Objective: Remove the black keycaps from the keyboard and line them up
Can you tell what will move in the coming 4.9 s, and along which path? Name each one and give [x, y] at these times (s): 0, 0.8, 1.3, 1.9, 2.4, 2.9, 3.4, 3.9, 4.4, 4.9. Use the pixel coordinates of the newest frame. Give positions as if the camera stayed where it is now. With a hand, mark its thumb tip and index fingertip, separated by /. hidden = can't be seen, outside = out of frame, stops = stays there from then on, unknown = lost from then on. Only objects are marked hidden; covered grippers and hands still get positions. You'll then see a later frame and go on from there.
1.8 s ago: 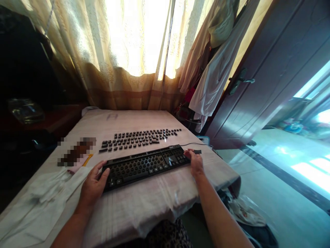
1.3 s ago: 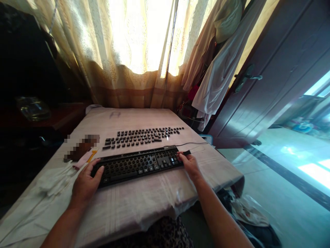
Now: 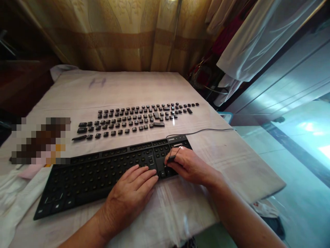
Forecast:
wire keycap puller with black handle: [172, 156] [173, 157] [181, 152] [180, 160] [158, 171] [159, 177] [146, 178] stops
small black keycap: hidden hidden [167, 167] [162, 173] [138, 179] [129, 168] [129, 169] [132, 176] [132, 173] [169, 123]
left hand: [151, 188]/[158, 180] [150, 188]/[158, 180] [149, 186]/[157, 180] [149, 188]/[154, 178] [139, 183]/[141, 175] [129, 175]/[132, 165] [129, 177]/[134, 162] [133, 184]/[137, 172] [132, 181]/[135, 168] [131, 176]/[134, 163]
right hand: [167, 163]/[165, 166] [168, 163]/[166, 165] [173, 159]/[171, 161] [170, 166]/[166, 170] [146, 177]/[140, 180] [149, 171]/[141, 167] [151, 168]/[141, 165] [137, 178]/[127, 173] [135, 176]/[126, 172] [170, 127]/[168, 124]

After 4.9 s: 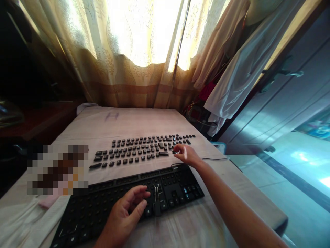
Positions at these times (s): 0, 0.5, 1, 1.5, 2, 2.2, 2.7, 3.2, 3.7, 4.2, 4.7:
wire keycap puller with black handle: [157, 205] [157, 205] [157, 205] [158, 196] [188, 200] [195, 172] [195, 172] [189, 178] [188, 180] [190, 181] [191, 175]
left hand: [147, 201]/[146, 190] [148, 203]/[149, 194] [145, 198]/[146, 191] [141, 196]/[142, 188] [142, 197]/[143, 189] [143, 198]/[145, 191] [156, 220]/[159, 200] [152, 215]/[156, 199] stops
right hand: [175, 156]/[173, 153] [174, 156]/[170, 152] [175, 164]/[170, 162] [163, 219]/[153, 208] [179, 196]/[174, 192] [196, 170]/[191, 171] [195, 172]/[190, 173] [189, 179]/[185, 179] [184, 184]/[184, 186] [186, 183]/[185, 186] [182, 179]/[182, 181]

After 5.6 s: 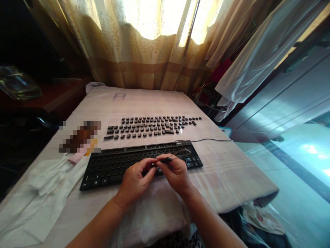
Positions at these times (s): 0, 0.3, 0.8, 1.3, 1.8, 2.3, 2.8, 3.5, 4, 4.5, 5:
wire keycap puller with black handle: [167, 161] [165, 169] [160, 171] [160, 171] [160, 171] [160, 171] [160, 171] [161, 164] [192, 160] [195, 149] [196, 152]
small black keycap: [154, 165] [151, 164] [152, 162] [152, 164] [179, 133] [180, 130] stops
left hand: [154, 169]/[157, 162] [151, 166]/[152, 161] [152, 168]/[151, 159] [152, 170]/[154, 158] [148, 165]/[149, 152] [146, 162]/[148, 152] [145, 161]/[147, 151] [143, 161]/[146, 152] [147, 164]/[150, 157] [160, 178]/[164, 171] [158, 175]/[163, 168]
right hand: [158, 162]/[156, 160] [162, 163]/[155, 159] [161, 164]/[153, 160] [154, 169]/[148, 168] [177, 138]/[174, 134] [181, 132]/[178, 131] [183, 132]/[180, 129] [167, 176]/[155, 167] [185, 159]/[179, 155] [194, 152]/[192, 152] [193, 155]/[191, 156]

